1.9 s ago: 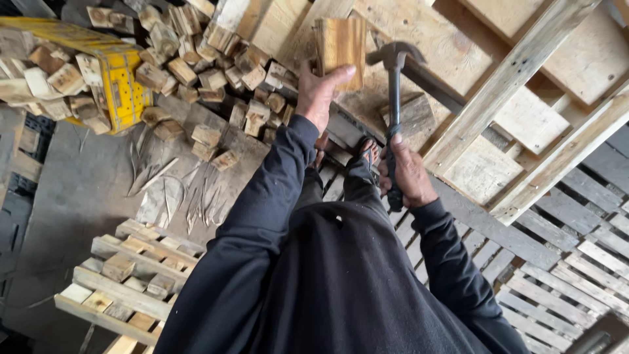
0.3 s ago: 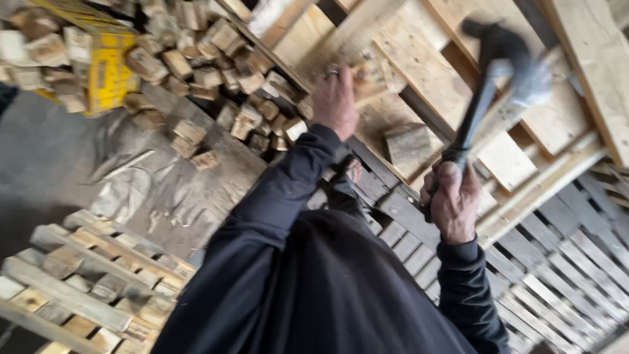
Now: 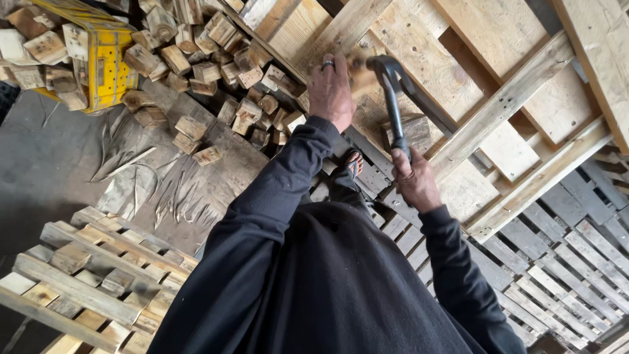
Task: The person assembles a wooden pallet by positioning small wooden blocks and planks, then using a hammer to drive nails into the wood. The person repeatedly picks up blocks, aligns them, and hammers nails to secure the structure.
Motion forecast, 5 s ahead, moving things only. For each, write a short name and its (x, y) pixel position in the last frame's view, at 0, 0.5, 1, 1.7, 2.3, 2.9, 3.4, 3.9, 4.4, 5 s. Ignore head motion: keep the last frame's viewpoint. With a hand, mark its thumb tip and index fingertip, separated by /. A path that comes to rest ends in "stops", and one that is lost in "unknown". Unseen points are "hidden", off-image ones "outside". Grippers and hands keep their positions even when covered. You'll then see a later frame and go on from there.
claw hammer: (393, 113) (447, 135) (464, 193) (442, 175) (419, 159) (441, 132) (466, 135) (451, 101) (469, 139) (505, 167)
orange-brown wooden block: (358, 75) (375, 58) (398, 58) (429, 58) stops
weathered grey wooden block: (411, 133) (411, 133) (411, 133) (374, 93) (368, 77) (372, 76) (374, 76) (374, 78) (375, 80) (391, 150)
left hand: (347, 104)/(338, 61) (368, 84)/(336, 33) (410, 101)/(421, 62) (337, 85)/(371, 101) (353, 78)/(339, 38) (367, 110)/(347, 59) (370, 111)/(352, 57) (368, 107)/(356, 66) (372, 115)/(348, 65) (393, 223)/(392, 164)
right hand: (399, 152)/(397, 153) (430, 170)/(414, 177) (434, 221)/(417, 225) (418, 205)/(403, 211) (402, 194)/(390, 200) (427, 167)/(415, 174) (448, 171)/(423, 185) (425, 152)/(417, 163) (445, 175)/(437, 181) (438, 122)/(460, 100)

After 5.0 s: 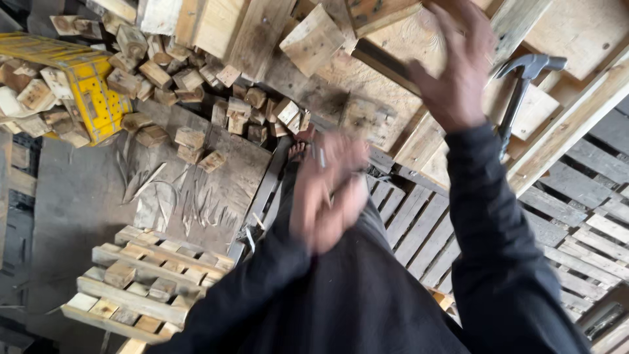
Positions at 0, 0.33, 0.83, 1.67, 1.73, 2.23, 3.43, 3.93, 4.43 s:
orange-brown wooden block: (381, 12) (377, 15) (409, 134) (384, 116) (380, 117) hidden hidden hidden hidden
weathered grey wooden block: (368, 120) (368, 120) (369, 119) (344, 107) (344, 107) (345, 107) (351, 87) (352, 101) (348, 96)
pale wooden block: (313, 41) (313, 41) (313, 41) (324, 39) (321, 40) (303, 89) (307, 88) (313, 91) (300, 86)
left hand: (374, 209)/(356, 141) outside/(460, 279) (352, 120)/(367, 88) (335, 66)/(296, 9) (325, 67)/(299, 17) (293, 110)/(310, 71) (293, 95)/(311, 59) (300, 93)/(317, 63) (297, 107)/(317, 55)
right hand: (423, 69)/(445, 35) (394, 38)/(403, 6) (413, 158)/(427, 121) (346, 150)/(380, 90) (344, 146)/(371, 90) (344, 145)/(367, 95) (351, 112)/(369, 68) (354, 132)/(367, 80) (355, 126)/(367, 78)

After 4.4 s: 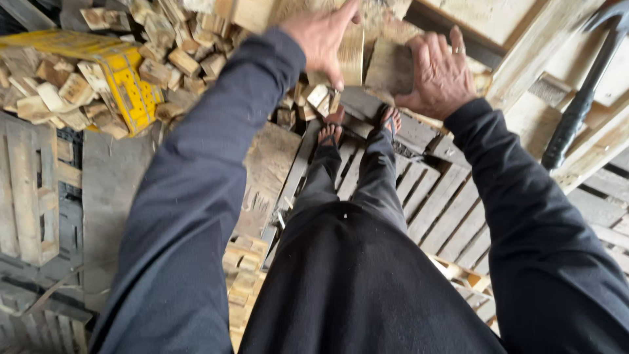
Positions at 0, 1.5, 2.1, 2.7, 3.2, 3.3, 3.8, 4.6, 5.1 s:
orange-brown wooden block: hidden hidden hidden hidden (453, 93) (453, 93) (439, 91) stops
weathered grey wooden block: (391, 67) (392, 64) (389, 61) (388, 68) (392, 69) (392, 69) (386, 74) (378, 67) (383, 70)
pale wooden block: (344, 57) (355, 53) (341, 53) (351, 59) (347, 55) (349, 54) (328, 53) (321, 49) (325, 48)
left hand: (336, 83)/(357, 23) (334, 58)/(356, 10) (341, 36)/(287, 51) (338, 78)/(349, 25) (335, 77)/(357, 9) (338, 84)/(358, 8) (378, 108)/(397, 42) (366, 97)/(389, 40) (371, 97)/(393, 42)
right hand: (398, 100)/(414, 44) (394, 95)/(412, 41) (397, 94)/(412, 40) (391, 101)/(411, 47) (523, 87)/(568, 47) (486, 112)/(532, 63) (427, 118)/(463, 72) (420, 116)/(451, 63) (422, 121)/(450, 69)

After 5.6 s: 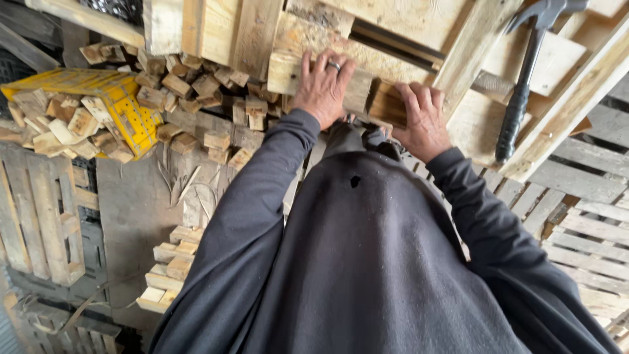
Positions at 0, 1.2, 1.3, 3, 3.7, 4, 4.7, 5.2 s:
claw hammer: (524, 77) (524, 77) (524, 77) hidden (477, 46) stops
orange-brown wooden block: (392, 102) (389, 96) (386, 95) (493, 142) (490, 142) (570, 187) (427, 129) (395, 104)
weathered grey wooden block: (352, 88) (348, 86) (343, 82) (324, 85) (364, 97) (485, 149) (513, 152) (513, 152)
left hand: (345, 114)/(351, 60) (338, 110)/(339, 55) (335, 107)/(333, 52) unknown
right hand: (389, 131)/(395, 83) (390, 120)/(400, 75) (386, 117)/(394, 71) (485, 162)/(510, 129) (485, 158)/(516, 130) (524, 198)/(587, 198) (423, 159)/(461, 119) (395, 131)/(414, 86)

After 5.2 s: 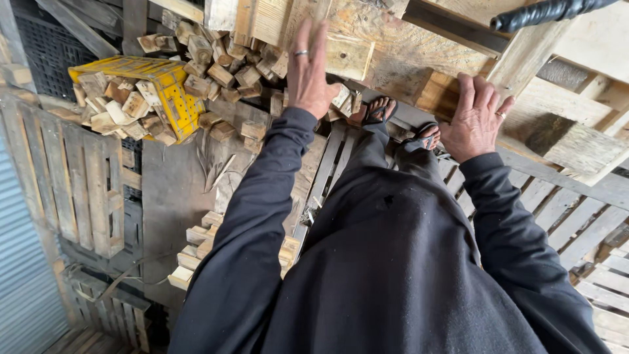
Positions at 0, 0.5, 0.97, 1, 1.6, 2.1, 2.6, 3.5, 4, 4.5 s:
orange-brown wooden block: (442, 95) (442, 89) (335, 54) (334, 55) (325, 59) stops
pale wooden block: (344, 57) (352, 91) (326, 145) (332, 146) (443, 110) (471, 99) (447, 101) (464, 114) (464, 114) hidden
long wooden plank: hidden hidden hidden hidden hidden hidden hidden outside (463, 33) (426, 84)
left hand: (332, 80)/(319, 22) (339, 113)/(346, 70) (323, 168)/(317, 131) (328, 167)/(325, 129) (416, 130)/(453, 84) (492, 112)/(498, 67) (487, 122)/(496, 100) outside (400, 24)/outside (362, 72)/(394, 55)
right hand: (439, 125)/(464, 77) (428, 117)/(462, 69) (333, 87)/(339, 24) (336, 88)/(346, 23) (521, 157)/(531, 145) outside unknown

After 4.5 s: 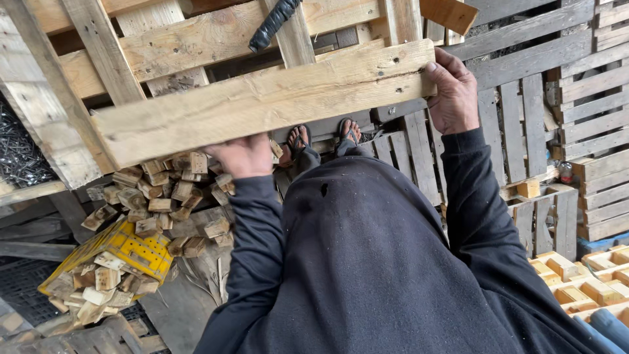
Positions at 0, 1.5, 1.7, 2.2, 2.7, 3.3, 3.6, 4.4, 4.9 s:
long wooden plank: (267, 101) (259, 117) (262, 119) (255, 117) (285, 83) stops
left hand: (196, 131)/(217, 103) (369, 115)/(360, 54) (371, 114)/(362, 55) (378, 117)/(361, 48) (363, 152)/(361, 134) (157, 129)/(147, 121) (40, 144)/(23, 142) (35, 153)/(18, 152) outside
right hand: (431, 64)/(431, 49) (372, 108)/(383, 65) (370, 108)/(381, 65) (378, 106)/(387, 62) (374, 153)/(369, 145) (237, 131)/(233, 128) (99, 112)/(98, 107) (76, 118)/(47, 113) (29, 102)/(24, 97)

